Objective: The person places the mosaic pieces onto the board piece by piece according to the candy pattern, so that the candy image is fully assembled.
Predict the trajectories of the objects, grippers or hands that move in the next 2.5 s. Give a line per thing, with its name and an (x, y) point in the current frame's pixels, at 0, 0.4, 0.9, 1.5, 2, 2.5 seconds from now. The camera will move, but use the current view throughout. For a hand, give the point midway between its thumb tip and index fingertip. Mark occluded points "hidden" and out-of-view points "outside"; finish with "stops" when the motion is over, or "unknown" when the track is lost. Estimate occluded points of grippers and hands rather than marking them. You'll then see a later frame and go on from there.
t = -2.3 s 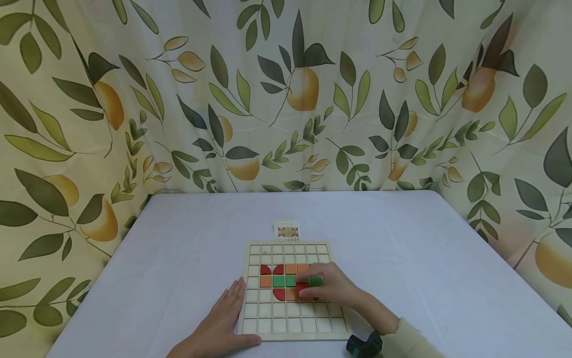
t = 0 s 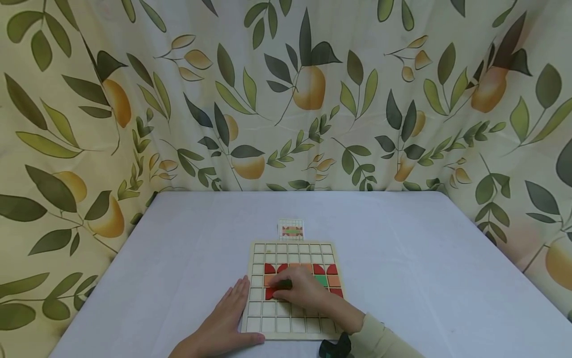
right hand: (280, 290) (279, 291) (282, 289) (344, 283) (365, 292) (368, 278)

